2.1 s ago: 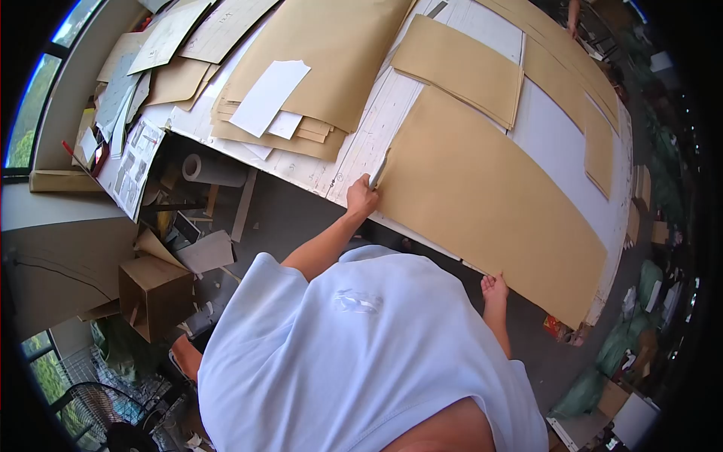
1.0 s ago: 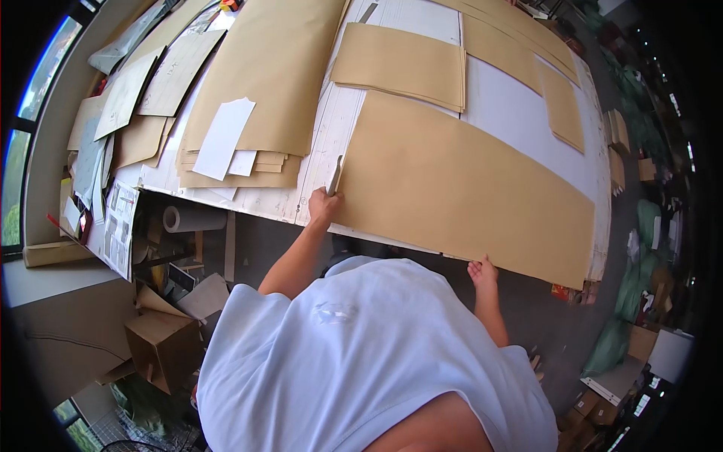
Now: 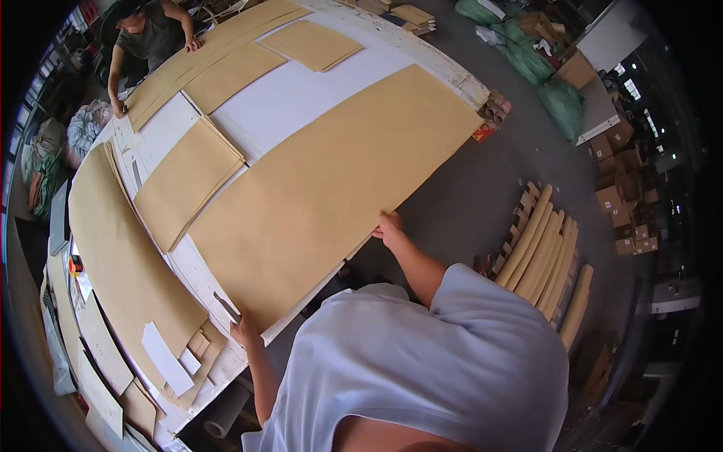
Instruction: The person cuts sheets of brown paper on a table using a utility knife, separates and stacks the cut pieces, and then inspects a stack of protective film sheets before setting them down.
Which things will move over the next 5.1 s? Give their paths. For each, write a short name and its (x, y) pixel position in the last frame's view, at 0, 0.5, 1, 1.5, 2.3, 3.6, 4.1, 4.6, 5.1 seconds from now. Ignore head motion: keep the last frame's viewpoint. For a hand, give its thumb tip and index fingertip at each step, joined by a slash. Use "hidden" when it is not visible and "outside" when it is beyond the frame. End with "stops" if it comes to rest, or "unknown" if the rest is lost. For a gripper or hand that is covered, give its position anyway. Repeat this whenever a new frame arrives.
silver utility knife: (228, 310) (237, 321) (250, 316) (267, 281) (276, 292) (258, 315) (266, 336) (261, 339) (261, 342)
large brown paper sheets: (328, 186) (335, 187) (365, 163) (353, 158) (337, 176) (318, 203) (315, 207) (310, 210) (309, 212)
left hand: (242, 308)/(241, 309) (256, 324)/(253, 324) (271, 318)/(266, 319) (287, 280)/(284, 285) (293, 290)/(293, 294) (273, 316)/(275, 320) (277, 325)/(279, 327) (273, 328)/(275, 331) (271, 329)/(275, 333)
right hand: (377, 211)/(375, 214) (395, 200)/(398, 201) (427, 166)/(428, 168) (429, 152)/(426, 156) (424, 157)/(424, 159) (408, 172)/(405, 173) (407, 172)/(406, 173) (406, 174)/(403, 176) (404, 177)/(401, 178)

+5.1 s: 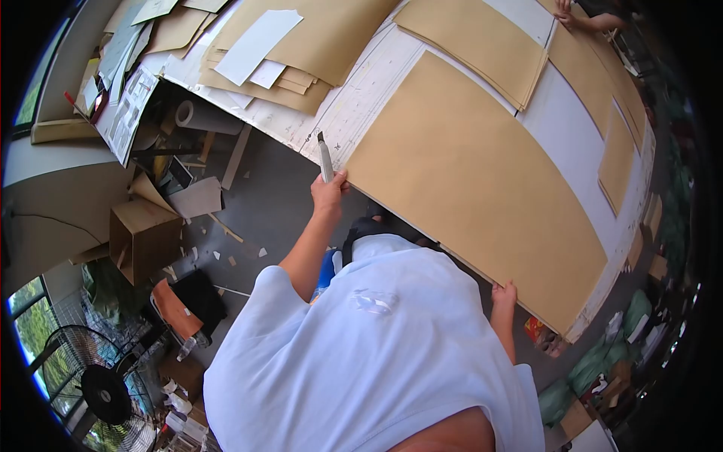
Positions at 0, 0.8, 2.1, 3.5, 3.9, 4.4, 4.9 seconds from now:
silver utility knife: (325, 159) (312, 164) (379, 185) (362, 177) (363, 172) stops
large brown paper sheets: (480, 192) (483, 191) (494, 192) (523, 213) (529, 224) (524, 233) (526, 233)
left hand: (345, 170)/(340, 174) (329, 174)/(326, 178) (365, 195)/(366, 188) (366, 189)/(358, 177) (366, 185)/(357, 181) stops
right hand: (510, 278)/(508, 274) (510, 278)/(505, 276) (508, 280)/(502, 279) (542, 263)/(537, 271) (532, 284)/(526, 287) (521, 297)/(515, 299) (519, 294)/(516, 295)

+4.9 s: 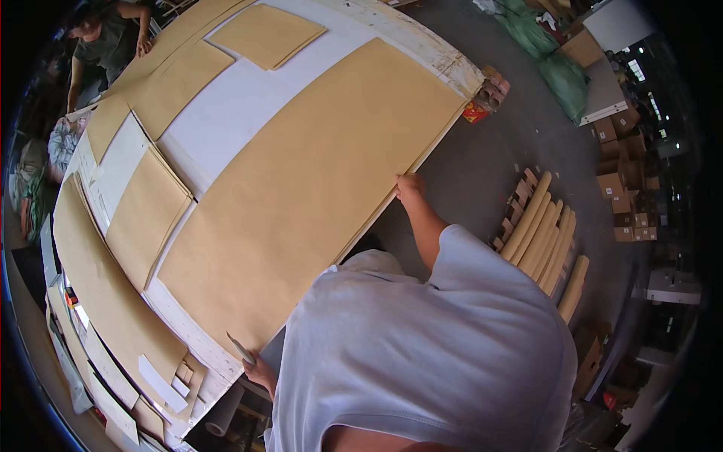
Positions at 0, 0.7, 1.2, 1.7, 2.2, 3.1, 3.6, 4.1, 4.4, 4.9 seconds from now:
large brown paper sheets: (312, 186) (314, 187) (314, 187) (313, 188) (314, 187) (313, 187) (314, 187) (292, 204) (255, 242) (239, 271)
right hand: (396, 177)/(397, 181) (398, 172)/(398, 175) (399, 172)/(400, 176) (404, 173)/(403, 173) (407, 172)/(407, 173) (405, 171)/(406, 174) (403, 169)/(403, 173) (410, 166)/(408, 171) (370, 154)/(374, 152) (274, 185)/(279, 182)

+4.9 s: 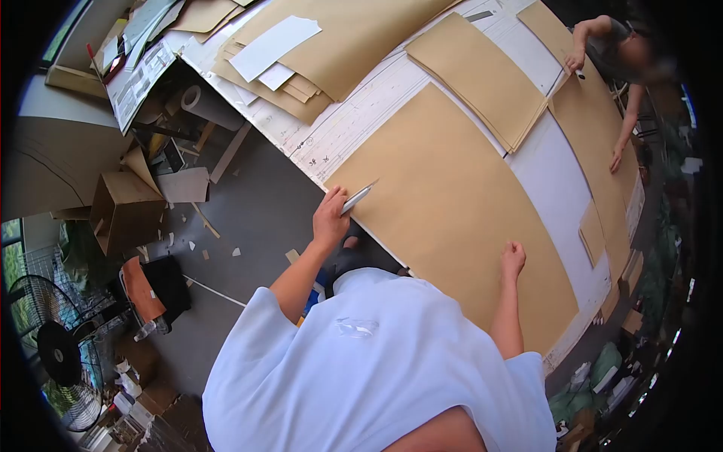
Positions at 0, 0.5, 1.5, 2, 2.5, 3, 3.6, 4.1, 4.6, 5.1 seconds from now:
silver utility knife: (357, 198) (352, 195) (343, 172) (347, 174) (346, 177) (349, 180) (353, 189) stops
large brown paper sheets: (463, 220) (486, 235) (490, 264) (490, 265) (489, 263) (491, 261) (475, 230) (477, 232) (497, 250) (496, 239)
left hand: (351, 205)/(348, 199) (354, 200)/(350, 193) (345, 188)/(330, 185) (346, 191)/(335, 187) (346, 190)/(332, 189) (346, 193)/(335, 192) (353, 197)/(343, 199) (351, 198)/(345, 199) stops
right hand: (507, 241)/(507, 244) (516, 214)/(517, 216) (487, 339)/(483, 338) (489, 338)/(486, 339) (488, 339)/(486, 338) (492, 336)/(487, 335) (494, 338)/(490, 341) (495, 342)/(491, 343) (525, 230)/(525, 234) (498, 175)/(507, 167)

